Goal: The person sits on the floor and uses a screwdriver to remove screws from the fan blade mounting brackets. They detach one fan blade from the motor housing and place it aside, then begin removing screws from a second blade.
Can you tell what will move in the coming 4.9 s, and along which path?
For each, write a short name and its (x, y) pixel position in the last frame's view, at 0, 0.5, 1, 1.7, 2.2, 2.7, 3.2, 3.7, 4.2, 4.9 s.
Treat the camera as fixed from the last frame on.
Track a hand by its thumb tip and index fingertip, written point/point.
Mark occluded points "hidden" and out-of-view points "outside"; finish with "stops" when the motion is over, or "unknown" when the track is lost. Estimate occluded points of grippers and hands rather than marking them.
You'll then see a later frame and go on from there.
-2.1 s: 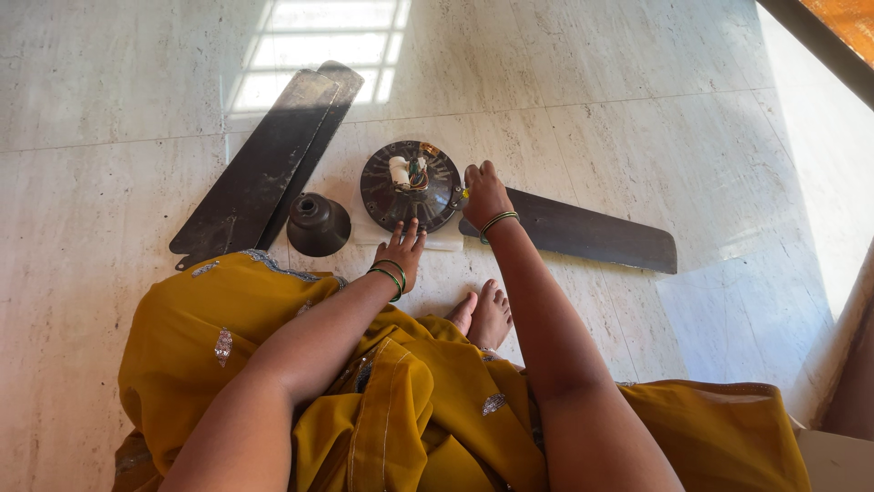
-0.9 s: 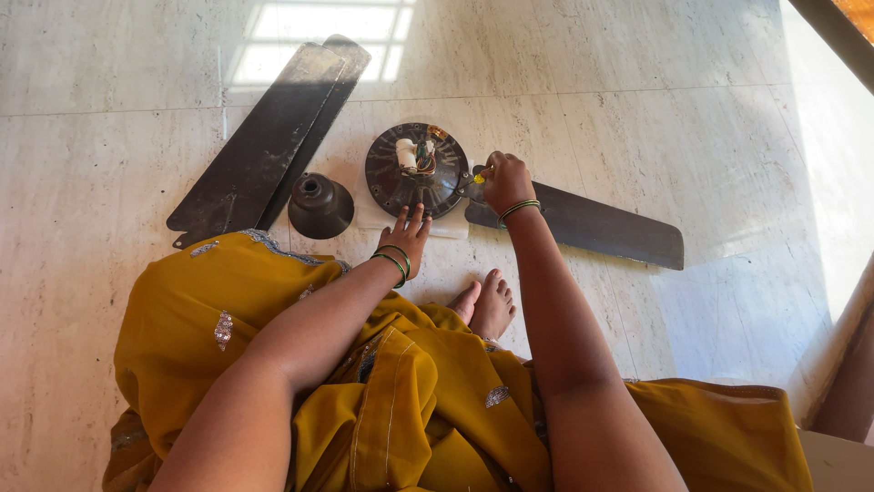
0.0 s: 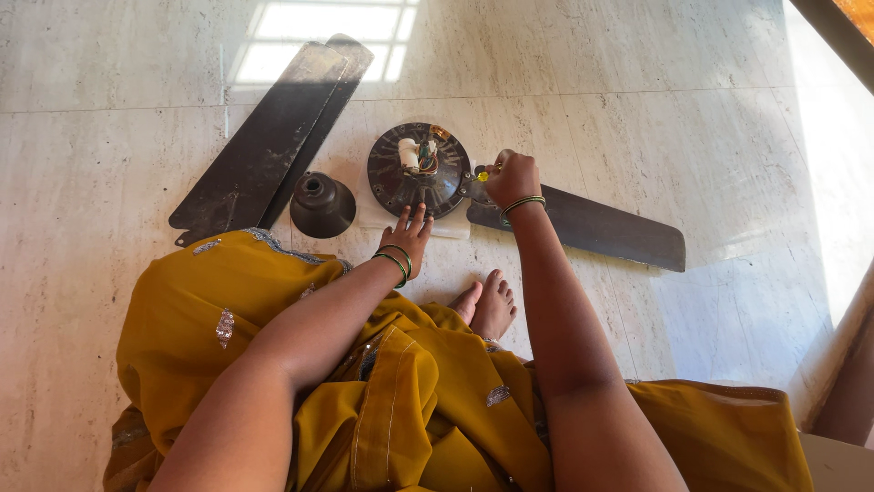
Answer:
right hand: (492, 169)/(498, 173) (487, 174)/(493, 175) (486, 172)/(493, 174) (478, 185)/(475, 170) (479, 177)/(482, 162) (490, 177)/(492, 171) (490, 178)/(487, 172) (477, 179)/(480, 157) (485, 171)/(488, 169) (476, 170)/(497, 161)

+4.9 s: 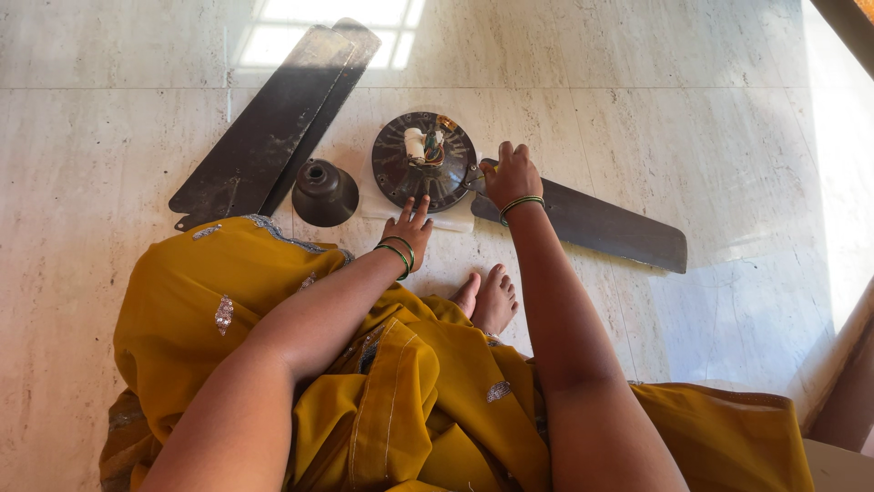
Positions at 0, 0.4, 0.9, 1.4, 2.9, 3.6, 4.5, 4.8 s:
right hand: (483, 167)/(504, 158) (489, 172)/(491, 168) (481, 172)/(505, 158) (487, 181)/(484, 169) (499, 158)/(508, 161) (480, 168)/(487, 159) (487, 162)/(497, 163) (488, 169)/(489, 163)

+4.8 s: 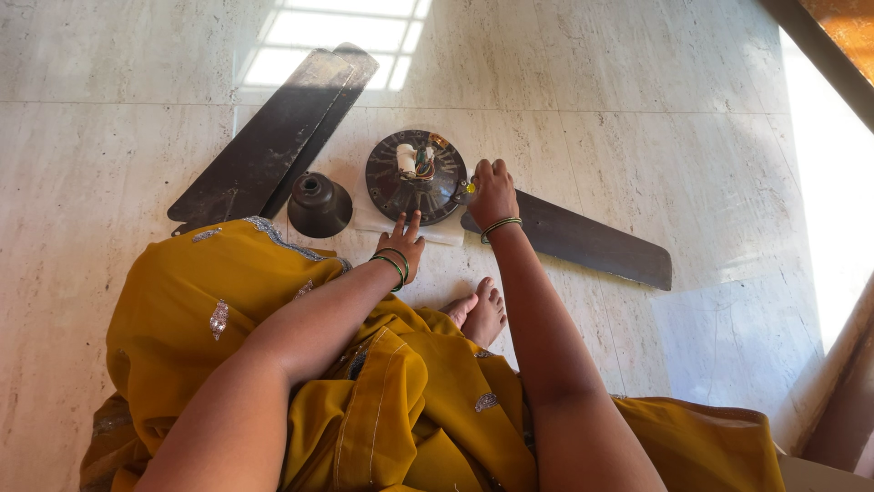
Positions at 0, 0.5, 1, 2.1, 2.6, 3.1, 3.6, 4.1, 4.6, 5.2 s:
yellow-handled screwdriver: (470, 189) (469, 179) (472, 180) (479, 182) (476, 183) (498, 186) (494, 207) stops
left hand: (403, 263)/(420, 237) (406, 263)/(421, 239) (407, 264)/(422, 239) (406, 266)/(422, 240) (405, 264)/(422, 240) (426, 239)/(432, 225) (457, 214)/(459, 211) (459, 204)/(462, 201) stops
right hand: (478, 183)/(478, 176) (467, 181)/(480, 165) (486, 176)/(478, 157) (491, 171)/(497, 167) (486, 173)/(492, 170) (530, 168)/(526, 167) (518, 183)/(518, 184) (515, 187)/(517, 188) stops

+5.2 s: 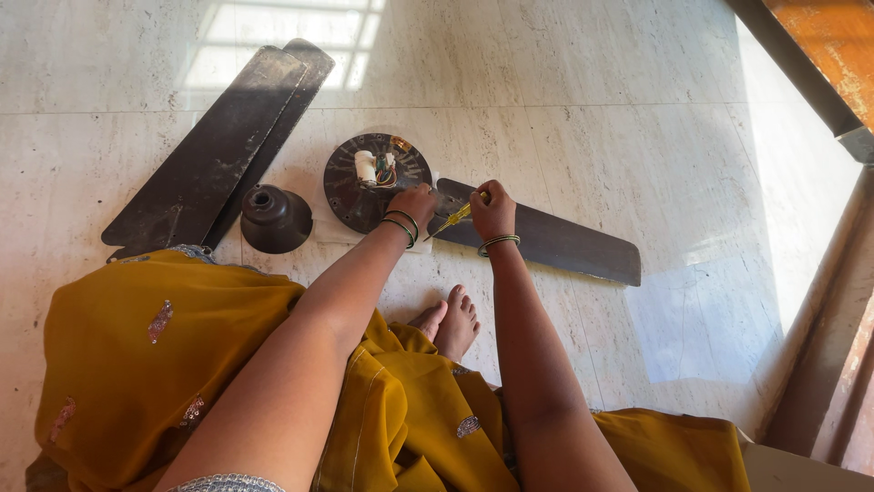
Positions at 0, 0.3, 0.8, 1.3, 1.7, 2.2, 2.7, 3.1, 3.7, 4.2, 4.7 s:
yellow-handled screwdriver: (457, 216) (457, 215) (456, 216) (458, 215) (457, 217) (457, 216) (454, 218) (454, 217) (454, 217) (456, 216) (484, 216)
left hand: (426, 211)/(427, 206) (427, 204)/(428, 200) (426, 209)/(429, 199) (434, 201)/(432, 193) (431, 205)/(433, 190) (429, 207)/(430, 196) (428, 209)/(430, 199) (426, 208)/(427, 199) (432, 209)/(438, 196) (422, 204)/(426, 199) (450, 203)/(465, 184)
right hand: (476, 194)/(479, 195) (474, 194)/(478, 195) (474, 195)/(478, 195) (474, 195)/(477, 196) (474, 195)/(477, 197) (473, 195)/(477, 196) (471, 196)/(475, 197) (471, 197)/(474, 198) (470, 197)/(473, 198) (475, 194)/(477, 196) (509, 198)/(505, 200)

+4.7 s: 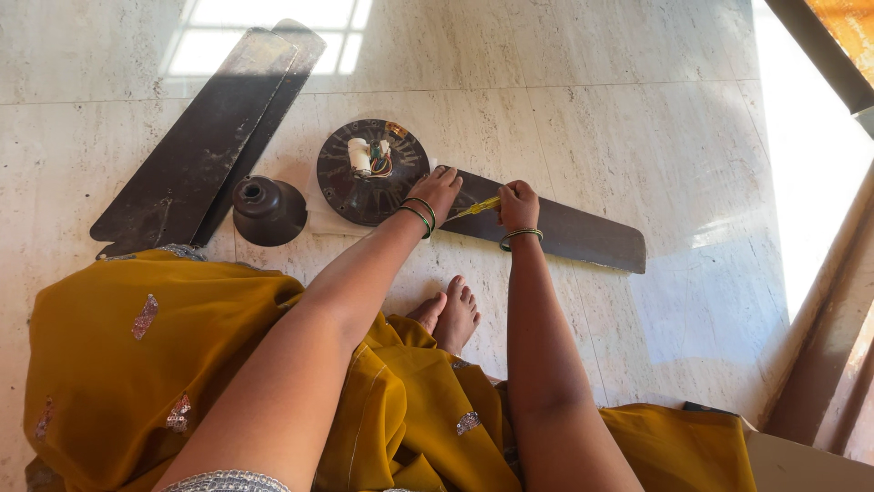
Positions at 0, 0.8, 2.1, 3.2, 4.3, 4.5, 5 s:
yellow-handled screwdriver: (478, 208) (475, 206) (470, 169) (458, 171) (445, 173) stops
left hand: (444, 195)/(458, 176) (387, 231)/(396, 227) (318, 251)/(305, 244) (364, 257)/(378, 215) stops
right hand: (503, 189)/(500, 191) (499, 189)/(496, 192) (483, 168)/(486, 164) (468, 172)/(471, 163) (453, 175)/(454, 165) stops

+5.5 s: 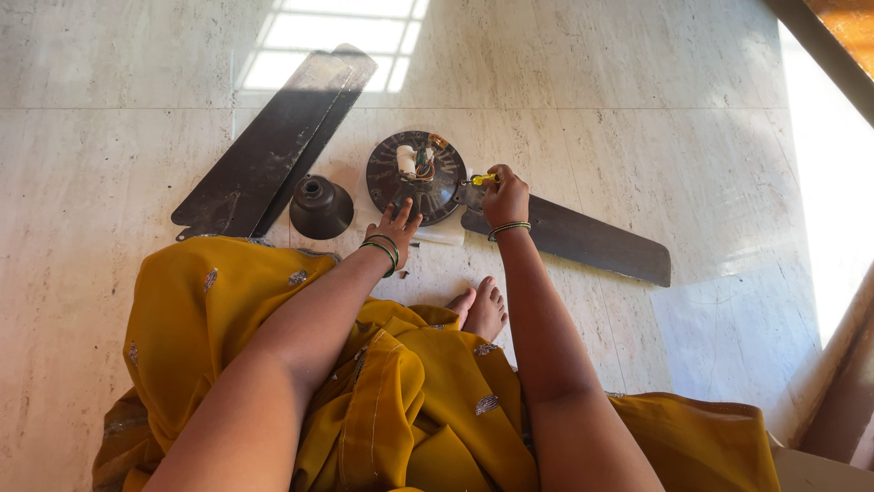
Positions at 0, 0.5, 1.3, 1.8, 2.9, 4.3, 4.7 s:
left hand: (403, 253)/(420, 215) (402, 253)/(420, 216) (403, 252)/(423, 213) (395, 249)/(424, 214) (394, 250)/(423, 216) (385, 253)/(425, 216) (384, 253)/(424, 217)
right hand: (488, 180)/(490, 174) (489, 177)/(492, 171) (491, 170)/(496, 166) (498, 177)/(488, 165) (487, 159)/(493, 159) (485, 167)/(482, 157) (485, 159)/(489, 157)

